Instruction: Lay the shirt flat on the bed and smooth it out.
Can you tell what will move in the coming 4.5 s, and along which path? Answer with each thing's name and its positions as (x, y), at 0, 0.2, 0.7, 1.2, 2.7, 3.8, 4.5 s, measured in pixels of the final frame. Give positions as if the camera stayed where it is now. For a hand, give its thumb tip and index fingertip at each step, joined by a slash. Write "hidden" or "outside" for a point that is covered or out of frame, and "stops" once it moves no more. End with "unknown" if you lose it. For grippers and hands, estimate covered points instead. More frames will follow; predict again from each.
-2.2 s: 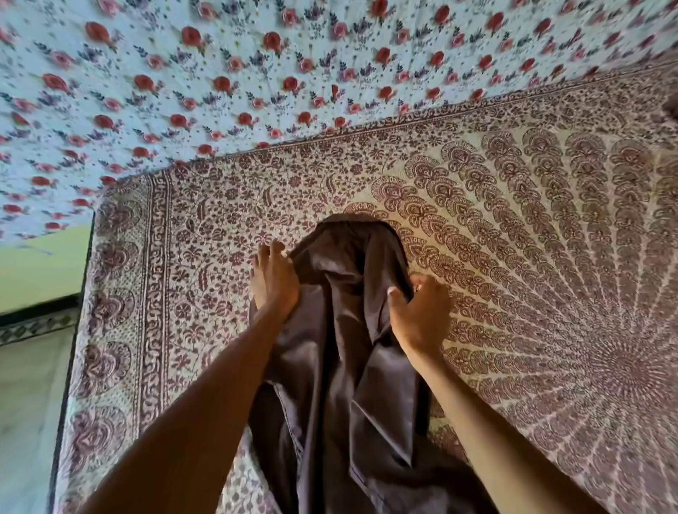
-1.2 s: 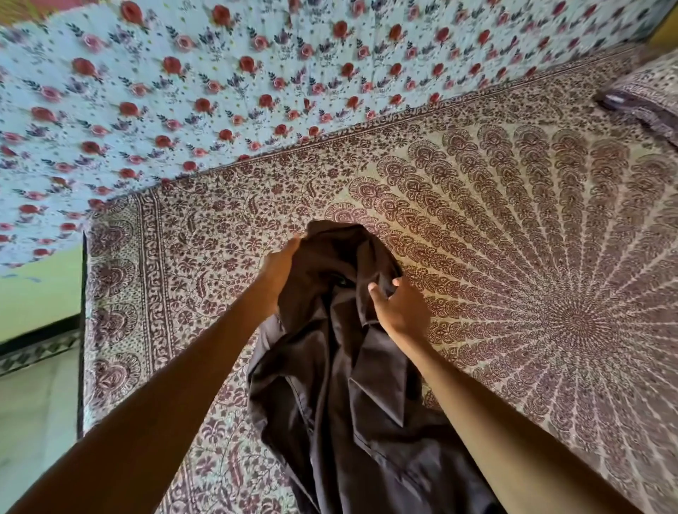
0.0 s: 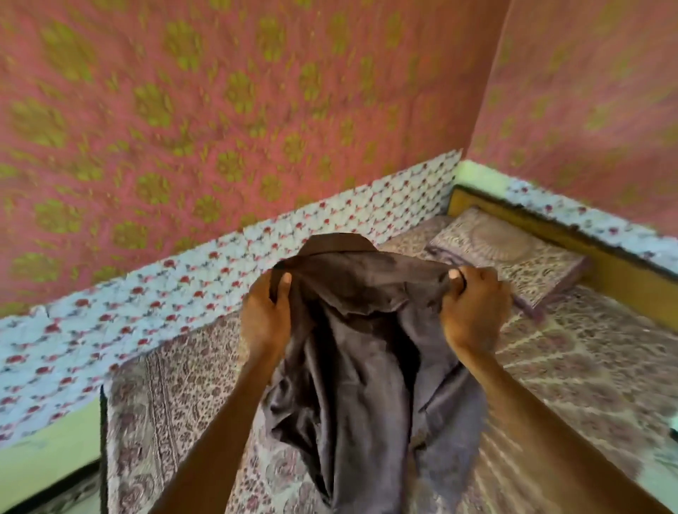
dark brown long-sleeved shirt: (366, 366) (441, 349) outside outside (443, 391) (426, 386) (433, 388)
left hand: (285, 275)/(278, 273) (320, 224)/(315, 231) outside outside (377, 326)/(381, 323) (401, 326)/(388, 331) (437, 336)/(430, 328)
right hand: (461, 274)/(462, 277) (579, 232)/(582, 228) outside outside (470, 317)/(466, 314) (413, 321)/(425, 321) (456, 331)/(464, 319)

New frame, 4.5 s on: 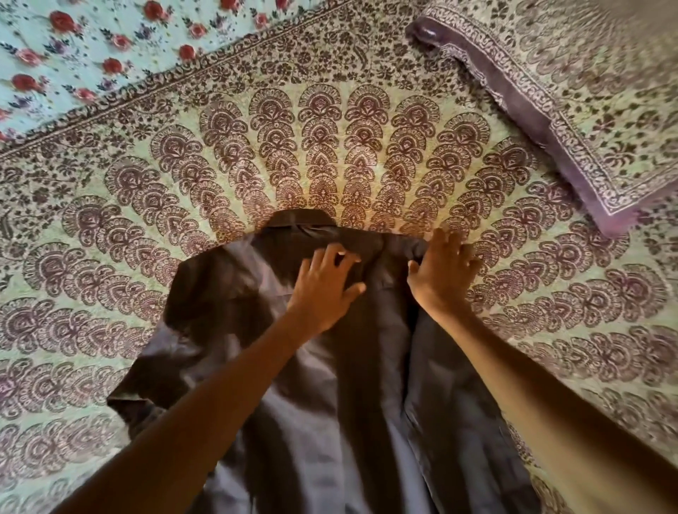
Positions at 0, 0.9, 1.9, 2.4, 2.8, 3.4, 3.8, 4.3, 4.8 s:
dark brown long-sleeved shirt: (323, 403) (347, 406) (344, 407) (323, 399) (318, 391) (323, 395) (323, 454) (321, 482) outside
left hand: (364, 283)/(357, 256) (419, 298)/(397, 242) (274, 254)/(259, 233) (218, 265)/(209, 265) (184, 262)/(170, 277) (135, 301)/(126, 272) (170, 433)/(163, 413) outside outside
right hand: (415, 263)/(442, 236) (504, 273)/(504, 302) (365, 279)/(358, 266) (240, 285)/(256, 250) (236, 287)/(257, 249) (235, 286)/(256, 244) (247, 422)/(246, 403) outside outside

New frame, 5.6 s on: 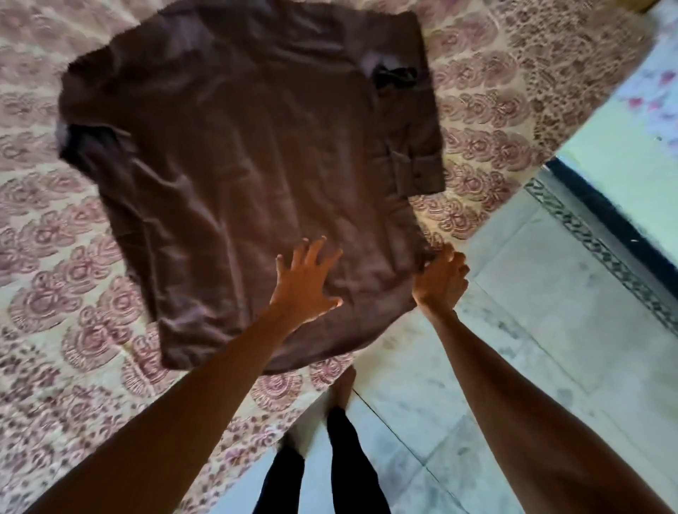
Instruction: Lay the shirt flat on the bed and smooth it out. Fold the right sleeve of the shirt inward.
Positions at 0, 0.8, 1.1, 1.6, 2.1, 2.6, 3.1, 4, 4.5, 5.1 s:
dark brown long-sleeved shirt: (265, 175) (264, 184) (260, 185) (292, 111) (318, 87) (315, 80) (298, 104) (257, 124) (326, 99) (272, 146)
left hand: (340, 304)/(338, 251) (354, 204)/(353, 203) (368, 139)/(368, 139) (421, 45)/(413, 37) (465, 41)/(448, 16) (435, 13)/(436, 6) (446, 50)/(423, 29) (357, 67)/(350, 22) (468, 49)/(447, 25) (388, 38)/(391, 32)
right hand: (423, 270)/(444, 250) (430, 174)/(443, 172) (418, 139)/(443, 139) (538, 33)/(557, 19) (568, 28)/(571, 13) (572, 33)/(579, 26) (507, 36)/(516, 24) (458, 45)/(468, 22) (536, 45)/(545, 24) (464, 24)/(459, 23)

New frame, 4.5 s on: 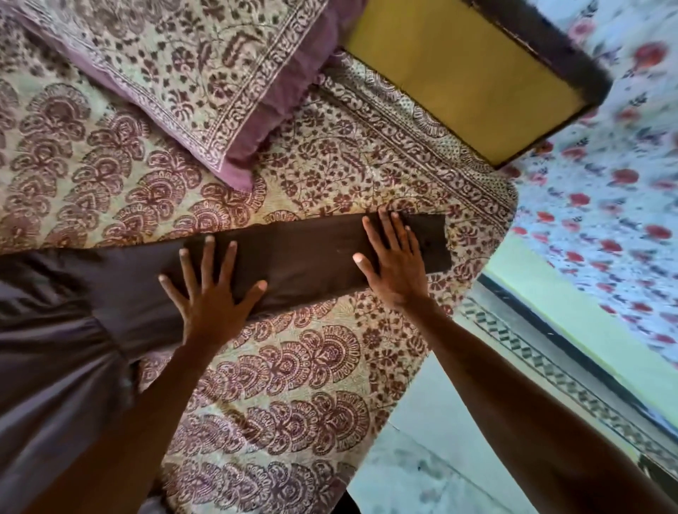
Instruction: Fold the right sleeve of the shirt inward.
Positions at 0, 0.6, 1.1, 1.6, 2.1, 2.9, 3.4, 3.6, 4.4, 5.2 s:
dark brown long-sleeved shirt: (48, 413) outside outside outside outside outside outside outside outside outside
left hand: (261, 284)/(232, 245) (104, 339)/(114, 320) outside outside outside outside outside outside outside outside
right hand: (359, 254)/(370, 218) (224, 294)/(222, 284) outside outside outside outside outside outside outside outside

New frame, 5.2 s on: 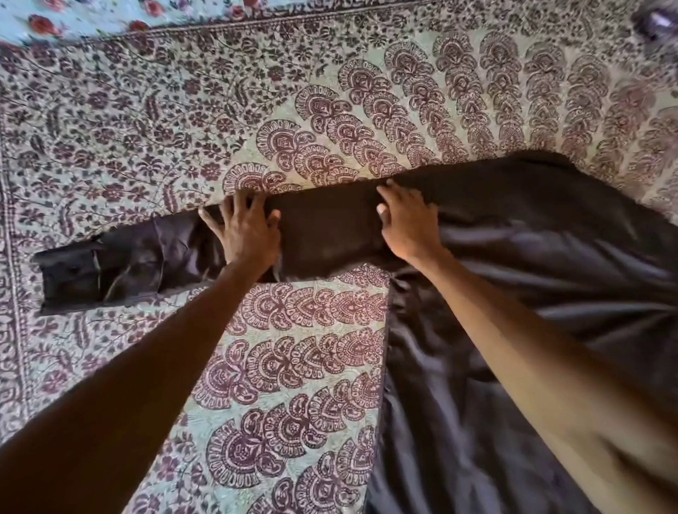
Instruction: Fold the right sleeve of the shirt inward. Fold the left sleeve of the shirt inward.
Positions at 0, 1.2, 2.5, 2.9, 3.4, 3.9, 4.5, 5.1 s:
dark brown long-sleeved shirt: (535, 360) (530, 336) (492, 332) (532, 367) (532, 367) (532, 367) (526, 334) (525, 318)
left hand: (275, 211)/(262, 193) (270, 231)/(238, 204) (148, 280)/(138, 246) (154, 286)/(155, 248) (405, 340)/(411, 304) (469, 241)/(467, 218) (523, 153)/(483, 149) (522, 171)/(522, 147)
right hand: (384, 208)/(380, 186) (348, 219)/(360, 188) (191, 269)/(224, 212) (269, 235)/(275, 219) (444, 323)/(462, 291) (533, 245)/(544, 225) (581, 184)/(594, 166) (595, 180)/(597, 158)

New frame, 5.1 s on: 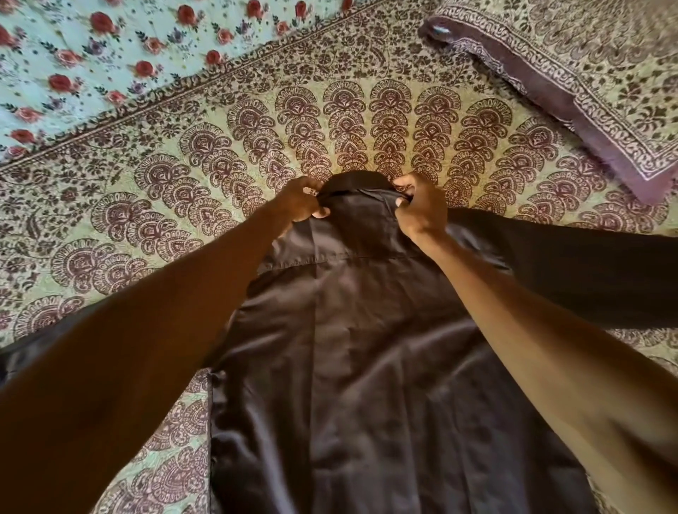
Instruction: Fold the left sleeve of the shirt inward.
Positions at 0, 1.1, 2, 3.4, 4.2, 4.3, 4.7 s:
dark brown long-sleeved shirt: (376, 371) (382, 392) (405, 475) (346, 447) (426, 409) (433, 404) (437, 416)
left hand: (327, 216)/(324, 192) (297, 308)/(283, 278) outside (201, 404)/(196, 422) (331, 383)/(325, 388) (344, 381)/(339, 384) (366, 410)/(364, 411)
right hand: (403, 202)/(397, 181) (381, 284)/(400, 252) outside (211, 285)/(195, 256) (313, 244)/(319, 239) (326, 246)/(330, 241) (334, 256)/(327, 247)

